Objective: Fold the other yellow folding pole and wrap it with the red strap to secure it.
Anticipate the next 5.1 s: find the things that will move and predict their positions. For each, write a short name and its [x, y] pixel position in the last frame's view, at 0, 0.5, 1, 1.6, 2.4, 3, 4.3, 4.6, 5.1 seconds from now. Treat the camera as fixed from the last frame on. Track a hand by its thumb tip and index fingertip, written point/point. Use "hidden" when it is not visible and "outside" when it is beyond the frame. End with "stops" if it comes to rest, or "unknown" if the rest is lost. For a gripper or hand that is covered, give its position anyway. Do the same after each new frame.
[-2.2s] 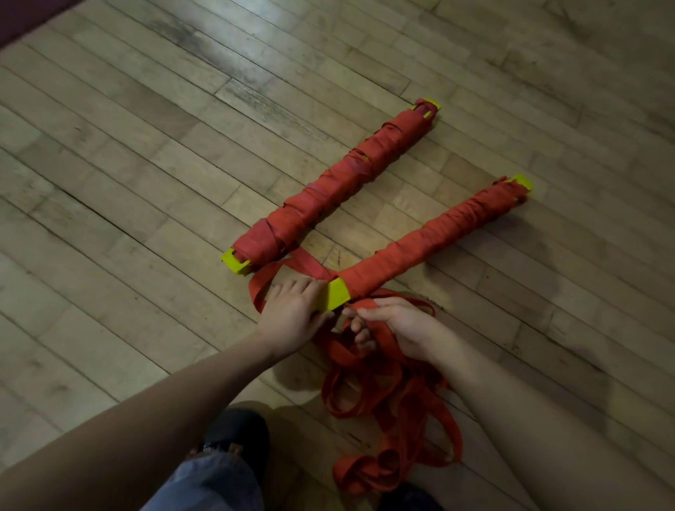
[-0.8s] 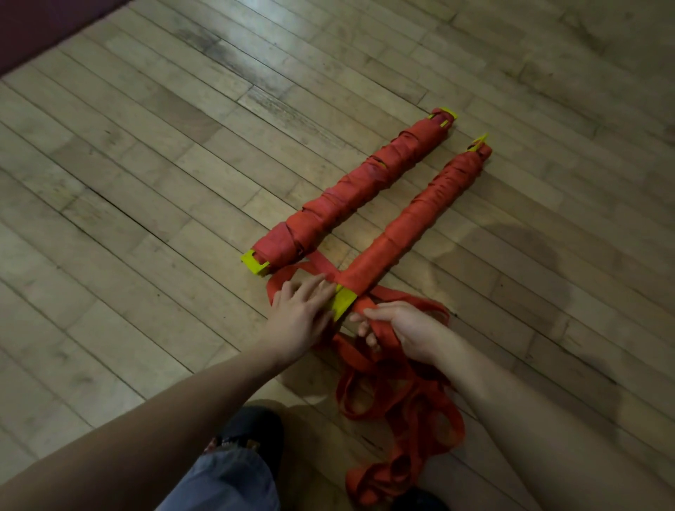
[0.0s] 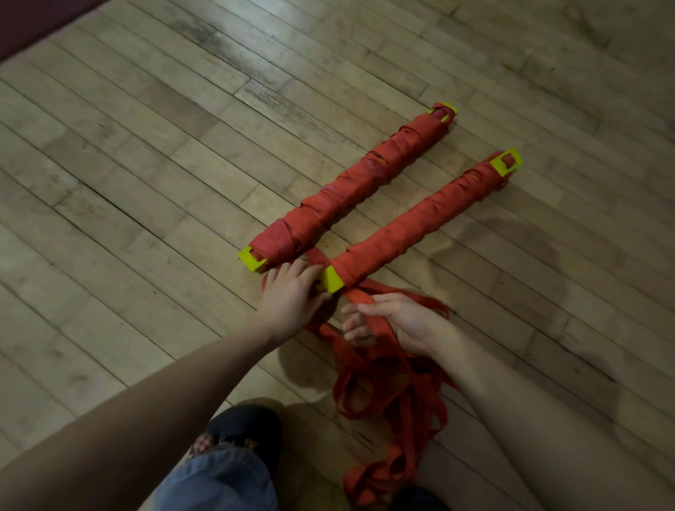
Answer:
yellow folding pole wrapped in red: [417, 223] [419, 219] [424, 236] [429, 241] [429, 251] [442, 267] [424, 226] [426, 234] [429, 223]
red strap: [388, 379] [387, 374] [389, 382] [390, 378] [379, 382] [381, 390] [380, 375] [384, 377] [377, 365]
left hand: [327, 293]/[320, 265] [313, 295]/[314, 262] [335, 302]/[328, 281] [334, 303]/[330, 268] [327, 320]/[328, 293] [342, 332]/[335, 302] [330, 308]/[325, 275] [334, 327]/[337, 287] [305, 289]/[318, 254]
right hand: [355, 309]/[342, 314] [354, 298]/[337, 308] [367, 291]/[346, 318] [363, 313]/[352, 321] [348, 320]/[337, 335] [356, 321]/[342, 338] [360, 300]/[347, 314] [364, 309]/[349, 324] [349, 289]/[337, 298]

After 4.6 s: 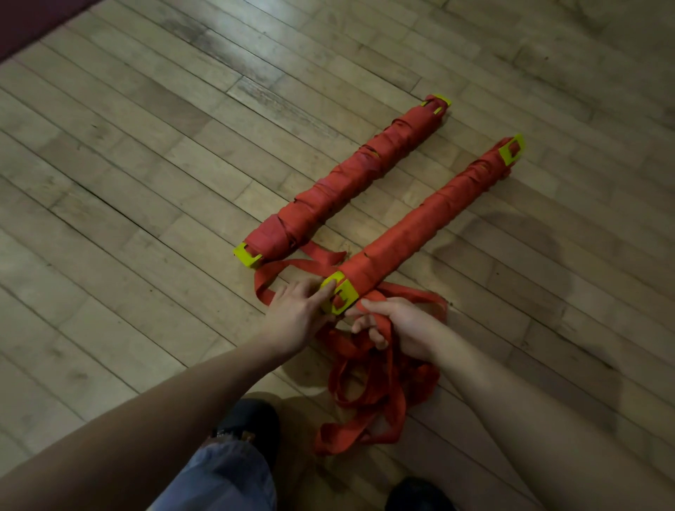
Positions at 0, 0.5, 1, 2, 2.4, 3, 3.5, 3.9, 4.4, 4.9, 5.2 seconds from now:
yellow folding pole wrapped in red: [420, 225] [422, 215] [434, 243] [428, 220] [436, 243] [443, 254] [442, 241] [445, 250] [454, 268] [450, 232] [408, 163]
red strap: [380, 369] [373, 356] [373, 367] [371, 353] [368, 358] [369, 366] [372, 357] [368, 363] [369, 371] [375, 348] [371, 327]
left hand: [330, 320]/[332, 281] [300, 284]/[313, 248] [338, 319]/[346, 299] [314, 275]/[313, 252] [325, 298]/[330, 282] [339, 318]/[342, 296] [318, 291]/[324, 252] [328, 295]/[331, 269] [325, 325]/[340, 299] [329, 258]/[331, 232] [319, 220]/[311, 193]
right hand: [359, 302]/[345, 317] [343, 282]/[332, 292] [353, 315]/[342, 325] [341, 280]/[330, 284] [342, 313]/[333, 309] [356, 324]/[340, 321] [343, 304]/[331, 299] [346, 318]/[334, 310] [354, 340]/[342, 339] [354, 272]/[339, 270] [346, 220]/[331, 220]

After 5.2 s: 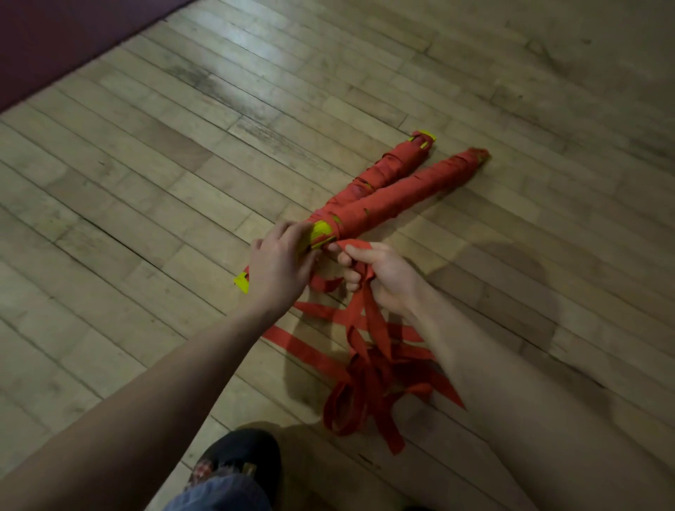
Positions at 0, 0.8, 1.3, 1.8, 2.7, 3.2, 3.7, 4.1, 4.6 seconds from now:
yellow folding pole wrapped in red: [399, 197] [384, 204] [381, 193] [380, 198] [407, 236] [413, 237] [415, 246] [417, 250] [417, 242]
red strap: [369, 353] [357, 348] [356, 341] [351, 342] [359, 373] [366, 367] [361, 372] [363, 380] [363, 368]
left hand: [317, 250]/[310, 226] [306, 268]/[309, 247] [296, 240]/[287, 211] [291, 259]/[289, 230] [312, 312]/[311, 300] [310, 305]/[306, 275] [317, 307]/[316, 295] [314, 315]/[309, 291] [312, 289]/[305, 271]
right hand: [343, 250]/[329, 251] [320, 267]/[313, 270] [321, 252]/[302, 265] [316, 259]/[301, 267] [333, 310]/[320, 327] [338, 300]/[327, 312] [336, 312]/[328, 318] [337, 332]/[323, 332] [345, 300]/[328, 306]

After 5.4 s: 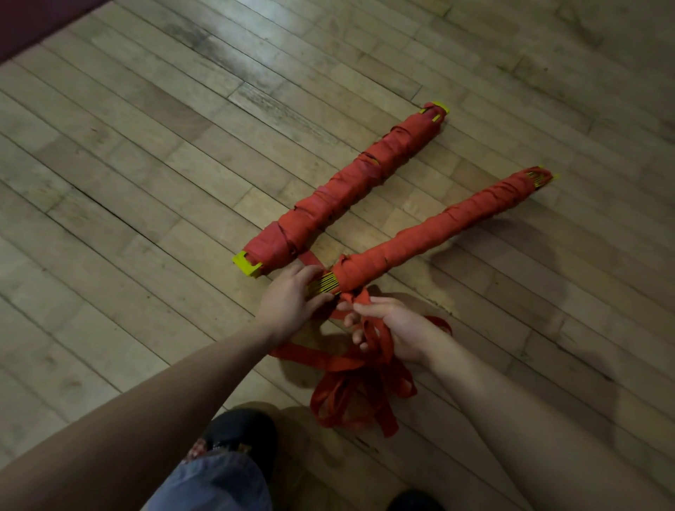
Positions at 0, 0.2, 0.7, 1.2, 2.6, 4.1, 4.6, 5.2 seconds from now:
yellow folding pole wrapped in red: [432, 231] [433, 230] [439, 222] [447, 238] [451, 252] [465, 265] [437, 218] [384, 176]
red strap: [365, 366] [367, 365] [363, 358] [361, 366] [360, 369] [360, 357] [360, 341] [350, 323]
left hand: [331, 293]/[323, 267] [330, 292]/[322, 270] [326, 280]/[319, 259] [344, 287]/[336, 262] [339, 294]/[340, 275] [338, 297]/[341, 261] [343, 245]/[330, 232] [307, 248]/[298, 202]
right hand: [349, 306]/[337, 310] [356, 309]/[343, 312] [347, 294]/[336, 298] [363, 293]/[357, 307] [358, 299]/[339, 321] [375, 282]/[359, 305] [368, 227]/[353, 257] [332, 219]/[314, 254]

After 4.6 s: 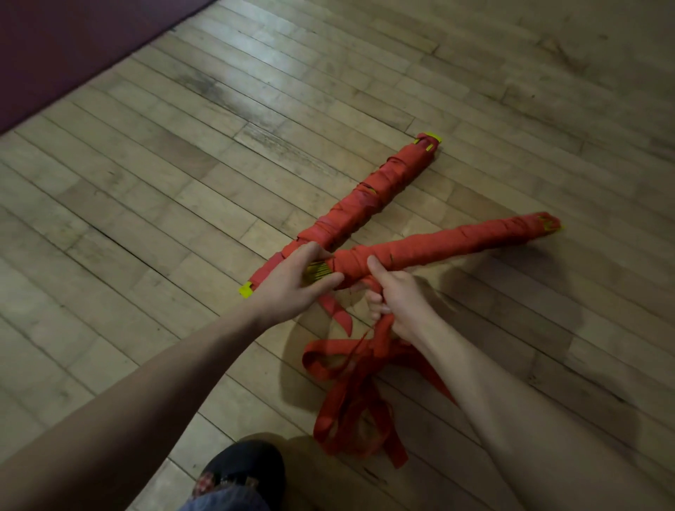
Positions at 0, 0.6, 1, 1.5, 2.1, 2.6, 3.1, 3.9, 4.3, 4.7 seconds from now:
yellow folding pole wrapped in red: [432, 247] [380, 207] [369, 200] [373, 206] [383, 212] [386, 223] [390, 208] [400, 234] [401, 220] [399, 226]
red strap: [364, 369] [353, 351] [341, 343] [339, 340] [343, 340] [352, 339] [361, 328] [361, 340] [356, 335] [356, 336]
left hand: [343, 275]/[332, 262] [309, 277]/[300, 234] [299, 259]/[287, 218] [289, 251]/[290, 232] [287, 267]/[284, 239] [300, 267]/[300, 250] [285, 252]/[288, 208] [305, 281]/[303, 242] [301, 258]/[301, 227] [307, 269]/[303, 237]
right hand: [368, 256]/[354, 285] [333, 250]/[317, 284] [316, 231]/[307, 257] [316, 253]/[303, 273] [318, 252]/[309, 267] [329, 264]/[319, 280] [330, 253]/[319, 260] [341, 263]/[329, 283] [336, 255]/[325, 265] [340, 241]/[329, 264]

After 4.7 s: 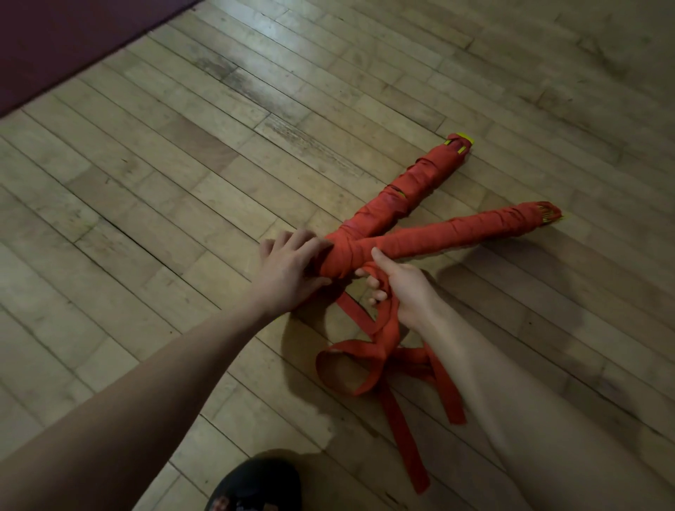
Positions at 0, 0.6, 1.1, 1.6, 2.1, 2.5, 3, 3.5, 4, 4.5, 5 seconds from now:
yellow folding pole wrapped in red: [436, 237] [444, 254] [442, 233] [444, 243] [451, 265] [449, 267] [422, 213] [424, 221] [426, 220] [431, 231] [433, 247]
red strap: [384, 353] [388, 360] [390, 331] [391, 330] [394, 341] [393, 348] [384, 326] [380, 327] [391, 331] [378, 319] [384, 338]
left hand: [333, 278]/[329, 242] [349, 285]/[333, 246] [332, 255]/[332, 207] [332, 270]/[330, 229] [341, 277]/[332, 260] [342, 283]/[337, 238] [320, 260]/[320, 216] [334, 259]/[328, 234] [325, 258]/[324, 215] [341, 261]/[332, 228] [341, 298]/[332, 254]
right hand: [370, 249]/[356, 273] [376, 275]/[362, 298] [373, 246]/[352, 258] [368, 270]/[347, 274] [365, 299]/[354, 302] [366, 315]/[351, 305] [352, 311]/[346, 302] [365, 273]/[351, 278] [369, 291]/[354, 286] [360, 275]/[348, 279] [368, 281]/[357, 294]

